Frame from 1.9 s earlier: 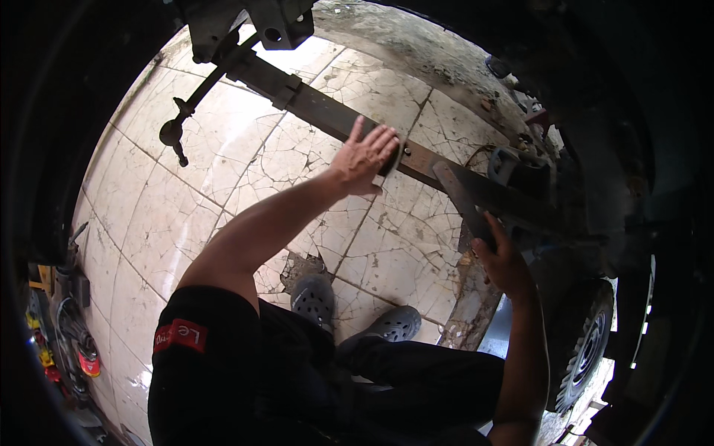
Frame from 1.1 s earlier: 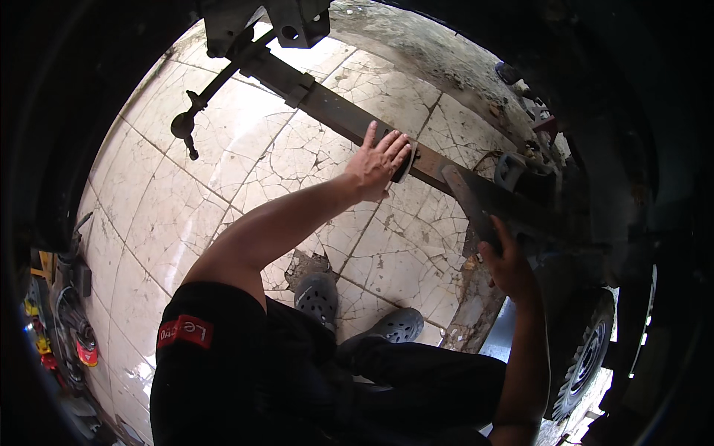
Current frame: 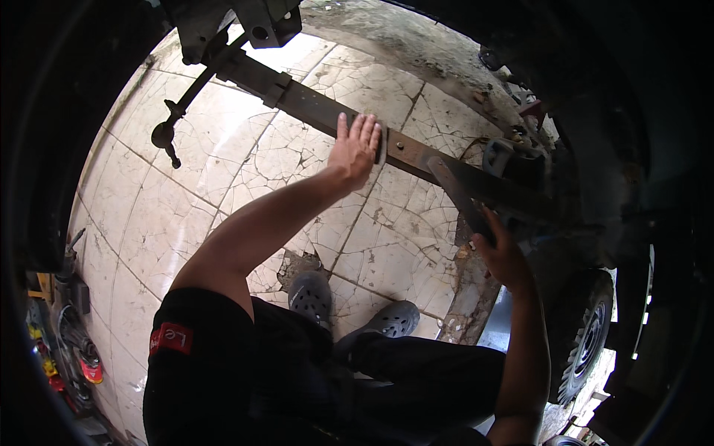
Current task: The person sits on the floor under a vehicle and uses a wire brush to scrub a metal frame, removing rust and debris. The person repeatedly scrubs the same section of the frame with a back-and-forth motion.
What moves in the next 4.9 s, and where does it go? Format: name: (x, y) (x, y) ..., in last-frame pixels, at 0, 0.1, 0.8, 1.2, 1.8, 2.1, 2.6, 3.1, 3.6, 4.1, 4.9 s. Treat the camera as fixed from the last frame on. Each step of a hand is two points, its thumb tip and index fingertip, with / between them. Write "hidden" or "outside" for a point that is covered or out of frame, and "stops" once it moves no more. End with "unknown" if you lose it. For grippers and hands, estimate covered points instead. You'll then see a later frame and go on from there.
wooden-handled wire brush: (462, 200) (461, 197) (460, 200) (458, 199) (459, 198) (459, 198) (456, 199) (455, 184) (397, 150) (399, 133) (329, 120)
folded sandpaper piece: (375, 140) (385, 152) (344, 114) (350, 123) (362, 141) (344, 124) (337, 114) (294, 87) hidden hidden hidden
left hand: (366, 169)/(377, 121) (369, 178)/(384, 131) (333, 134)/(345, 100) (340, 151)/(354, 106) (337, 158)/(360, 118) (322, 139)/(343, 103) (339, 126)/(332, 107) (294, 109)/(297, 109) (263, 153)/(270, 155) (258, 132)/(266, 134) (236, 121)/(233, 119)
right hand: (476, 236)/(485, 209) (474, 234)/(482, 208) (477, 238)/(487, 212) (476, 236)/(485, 209) (475, 235)/(483, 205) (476, 234)/(483, 208) (471, 235)/(482, 208) (457, 215)/(475, 195) (394, 192)/(406, 159) (388, 166)/(415, 145) (328, 159)/(357, 135)

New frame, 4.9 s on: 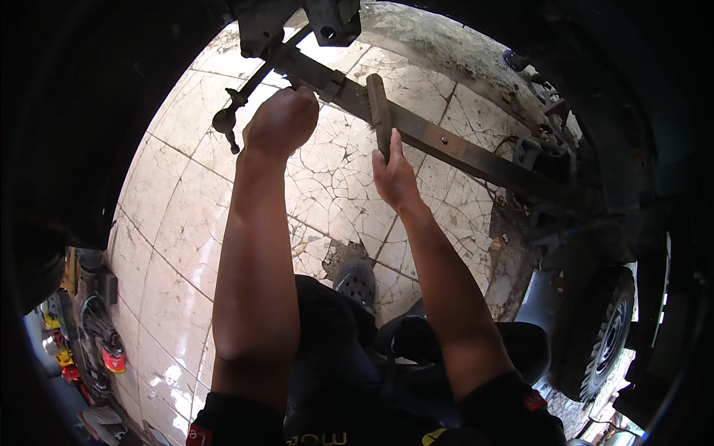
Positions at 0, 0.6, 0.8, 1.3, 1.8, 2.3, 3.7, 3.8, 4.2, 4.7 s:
wooden-handled wire brush: (380, 116) (381, 102) (387, 105) (356, 88) (353, 96) (399, 103) (510, 186) (507, 186) stops
left hand: (300, 111)/(296, 110) (300, 94)/(293, 100) (303, 89)/(295, 100) (299, 78)/(295, 98) (294, 85)/(289, 99) (316, 94)/(316, 103) (380, 124)/(370, 88) (382, 122)/(370, 85) (382, 111)/(366, 82) (382, 105)/(365, 81)
right hand: (380, 151)/(405, 130) (371, 131)/(397, 118) (374, 133)/(403, 116) (339, 123)/(371, 100) (336, 132)/(367, 108) (400, 130)/(421, 111) (523, 225)/(537, 185) (522, 227)/(535, 186) stops

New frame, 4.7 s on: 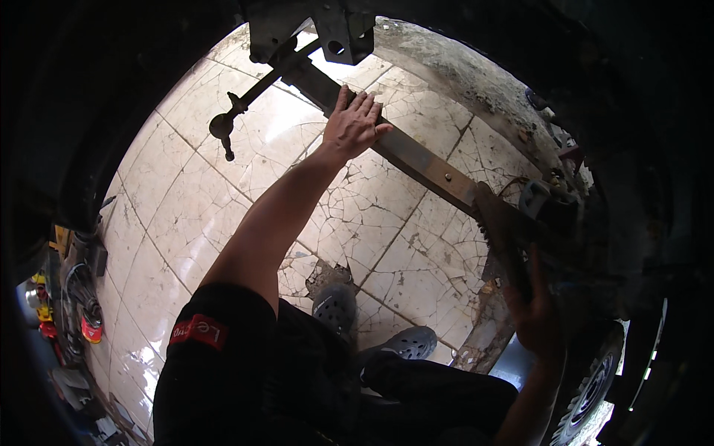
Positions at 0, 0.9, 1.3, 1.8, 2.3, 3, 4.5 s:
folded sandpaper piece: (366, 110) (368, 123) (370, 123) (372, 125) (370, 120) (378, 126) (385, 127)
left hand: (390, 131)/(378, 102) (370, 153)/(371, 126) (373, 146)/(370, 123) (378, 158)/(378, 126) (388, 154)/(373, 113) (397, 167)/(379, 121) (393, 146)/(389, 121)

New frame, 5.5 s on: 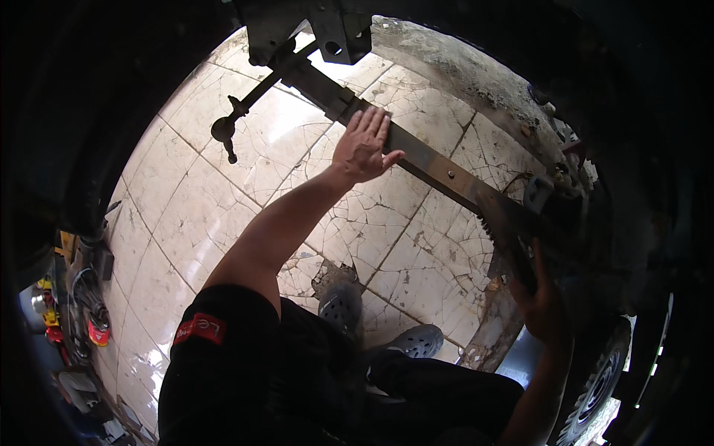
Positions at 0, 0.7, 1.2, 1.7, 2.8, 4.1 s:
folded sandpaper piece: (379, 119) (390, 131) (375, 118) (396, 138) (388, 127) (402, 140)
left hand: (404, 156)/(389, 115) (403, 159)/(391, 120) (395, 153)/(382, 113) (402, 174)/(395, 132) (411, 157)/(400, 118) (414, 160)/(402, 120)

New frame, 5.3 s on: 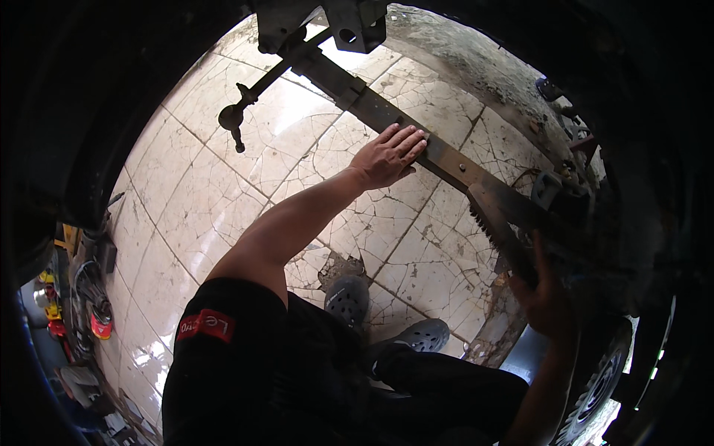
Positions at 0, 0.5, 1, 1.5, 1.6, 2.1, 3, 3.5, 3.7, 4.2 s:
folded sandpaper piece: (415, 140) (395, 121) (383, 112) (407, 129) (388, 108) (404, 127) (391, 112) (395, 116) (409, 125) (405, 118)
left hand: (415, 168)/(423, 138) (400, 144)/(405, 116) (397, 140)/(397, 112) (409, 148)/(410, 122) (397, 133)/(397, 107) (407, 150)/(409, 124) (398, 129)/(395, 105) (405, 139)/(403, 114) (414, 145)/(411, 119) (418, 139)/(414, 115)

